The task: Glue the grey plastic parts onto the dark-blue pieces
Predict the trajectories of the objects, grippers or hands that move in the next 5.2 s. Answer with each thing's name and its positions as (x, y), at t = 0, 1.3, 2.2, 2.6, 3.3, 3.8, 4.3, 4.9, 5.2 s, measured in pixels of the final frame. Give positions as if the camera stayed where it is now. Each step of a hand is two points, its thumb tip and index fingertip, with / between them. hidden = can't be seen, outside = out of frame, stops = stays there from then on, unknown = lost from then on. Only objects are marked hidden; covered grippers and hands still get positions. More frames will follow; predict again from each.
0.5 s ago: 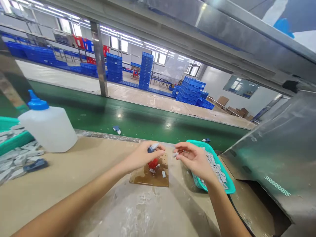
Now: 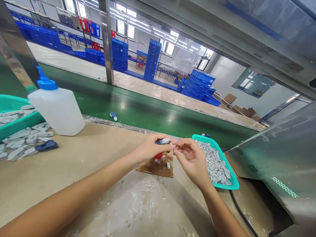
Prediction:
dark-blue piece with grey tip: (162, 142) (152, 129) (161, 141) (161, 140) (123, 123) (87, 107) stops
dark-blue piece with grey tip: (205, 136) (205, 136) (205, 136) (205, 136) (205, 136) (171, 122) (147, 118) (140, 125) (145, 124)
small grey plastic part: (172, 145) (162, 149) (168, 143) (166, 141) hidden hidden hidden hidden hidden
small grey plastic part: hidden hidden hidden hidden hidden hidden (173, 145) (163, 148) (162, 150)
left hand: (176, 148)/(175, 147) (159, 134)/(158, 130) (165, 147)/(166, 142) (168, 144)/(167, 140) (145, 120)/(151, 112) (154, 125)/(157, 120) (154, 122)/(154, 117) (152, 127)/(153, 122) (154, 126)/(153, 123)
right hand: (175, 150)/(175, 148) (166, 151)/(161, 153) (171, 148)/(167, 146) (169, 150)/(164, 145) (203, 151)/(197, 149) (204, 149)/(198, 147) (174, 148)/(171, 142) (165, 151)/(162, 150) (164, 151)/(161, 154)

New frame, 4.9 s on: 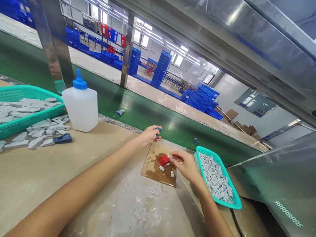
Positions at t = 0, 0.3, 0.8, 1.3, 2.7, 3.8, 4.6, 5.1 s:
dark-blue piece with grey tip: (159, 132) (163, 132) (168, 133) (177, 139) hidden (128, 114) stops
dark-blue piece with grey tip: (196, 140) (196, 140) (196, 140) (196, 140) (196, 140) (170, 130) (167, 135) (171, 138)
small grey plastic part: (169, 156) (168, 157) (169, 155) (174, 150) hidden hidden hidden hidden
small grey plastic part: hidden hidden hidden hidden hidden (177, 157) (168, 158) (169, 157)
left hand: (161, 134)/(163, 129) (164, 133)/(162, 130) (169, 138)/(168, 134) (173, 144)/(174, 141) (151, 128)/(154, 118) (161, 131)/(161, 128) (166, 136)/(165, 131) (169, 142)/(167, 136)
right hand: (172, 158)/(168, 157) (170, 159)/(167, 161) (172, 158)/(168, 161) (178, 153)/(175, 153) (208, 166)/(201, 162) (179, 158)/(174, 156) (170, 160)/(167, 163) (172, 158)/(169, 161)

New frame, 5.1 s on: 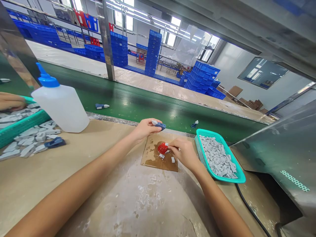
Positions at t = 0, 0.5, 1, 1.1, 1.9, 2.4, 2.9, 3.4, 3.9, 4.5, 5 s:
dark-blue piece with grey tip: (159, 125) (170, 133) (172, 131) (173, 131) (164, 121) (157, 120) (168, 123) (185, 135) (175, 139) (167, 114) (156, 106)
dark-blue piece with grey tip: (195, 124) (195, 124) (195, 124) (195, 124) (195, 124) (195, 124) (195, 124) (195, 124) (195, 124) (195, 124) (130, 102)
small grey plastic part: (166, 144) (176, 135) (174, 136) hidden hidden hidden hidden hidden hidden hidden hidden
left hand: (164, 130)/(162, 124) (171, 137)/(172, 133) (173, 137)/(172, 133) (174, 137)/(173, 132) (156, 123)/(154, 119) (145, 119)/(143, 116) (146, 120)/(145, 118) (153, 133)/(149, 128) (153, 142)/(154, 145) (145, 114)/(147, 106) (120, 105)/(118, 101)
right hand: (170, 145)/(167, 148) (178, 137)/(176, 136) (176, 139)/(172, 135) (177, 139)/(172, 134) (209, 135)/(206, 130) (206, 146)/(202, 140) (205, 145)/(200, 140) (195, 138)/(188, 133) (176, 144)/(173, 134) (192, 138)/(188, 130) (210, 148)/(203, 146)

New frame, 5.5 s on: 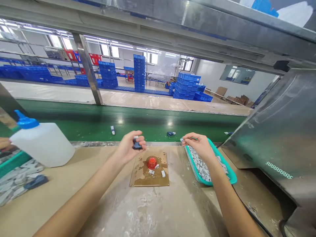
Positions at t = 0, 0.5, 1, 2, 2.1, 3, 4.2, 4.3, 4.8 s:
dark-blue piece with grey tip: (137, 143) (133, 150) (122, 146) (132, 142) (133, 144) (145, 149) (66, 134) stops
dark-blue piece with grey tip: (171, 134) (171, 134) (171, 134) (171, 134) (171, 134) (171, 134) (118, 130) (123, 132) (149, 152)
small grey plastic part: (182, 140) (160, 149) (155, 154) (153, 158) (153, 156) (158, 148) hidden hidden hidden
left hand: (143, 134)/(139, 137) (162, 151)/(161, 150) (150, 150)/(150, 145) (145, 141)/(146, 135) (146, 143)/(147, 138) (158, 150)/(158, 144) (115, 130)/(121, 126) (121, 132)/(128, 127) (161, 153)/(158, 156)
right hand: (185, 139)/(183, 140) (165, 152)/(157, 155) (160, 155)/(157, 159) (156, 159)/(153, 164) (158, 157)/(154, 161) (162, 153)/(156, 151) (197, 147)/(194, 147) (196, 146)/(195, 146) (158, 156)/(159, 156)

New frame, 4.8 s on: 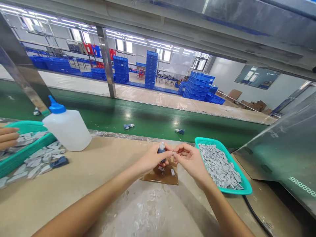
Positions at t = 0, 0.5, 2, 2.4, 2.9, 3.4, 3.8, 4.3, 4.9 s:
dark-blue piece with grey tip: (161, 149) (151, 140) (161, 144) (164, 147) (164, 145) (152, 136) (148, 127) stops
dark-blue piece with grey tip: (180, 131) (180, 131) (180, 131) (180, 131) (180, 131) (180, 131) (176, 134) (171, 138) (163, 144)
small grey plastic part: (174, 153) (165, 155) (170, 147) (170, 147) (168, 146) hidden hidden hidden hidden
left hand: (175, 151)/(172, 154) (161, 141)/(159, 137) (163, 147)/(164, 142) (167, 149)/(167, 144) (168, 148)/(169, 143) (155, 139)/(156, 132) (136, 121)/(133, 118) unknown
right hand: (172, 154)/(173, 155) (170, 155)/(167, 159) (173, 150)/(170, 149) (174, 150)/(170, 151) (174, 152)/(167, 149) (202, 142)/(198, 135) (210, 156)/(202, 153) (207, 149)/(202, 150) (175, 153)/(170, 157)

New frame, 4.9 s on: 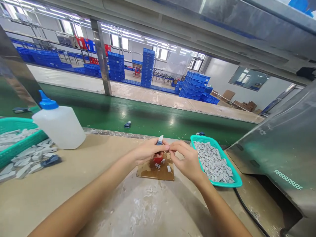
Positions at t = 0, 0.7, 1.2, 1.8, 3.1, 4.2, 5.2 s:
dark-blue piece with grey tip: (160, 141) (156, 141) (144, 135) (150, 135) (162, 143) (154, 134) (127, 125)
small grey plastic part: (168, 149) (166, 151) (161, 154) (160, 155) (168, 143) hidden hidden
left hand: (172, 147)/(169, 149) (169, 149)/(167, 148) (153, 131)/(153, 136) (153, 136)/(155, 134) (164, 147)/(164, 145) (155, 134)/(155, 130) (128, 126)/(128, 123)
right hand: (172, 150)/(167, 153) (170, 151)/(164, 153) (164, 156)/(160, 159) (165, 155)/(159, 159) (171, 147)/(168, 146) (180, 144)/(176, 136) (200, 150)/(193, 150)

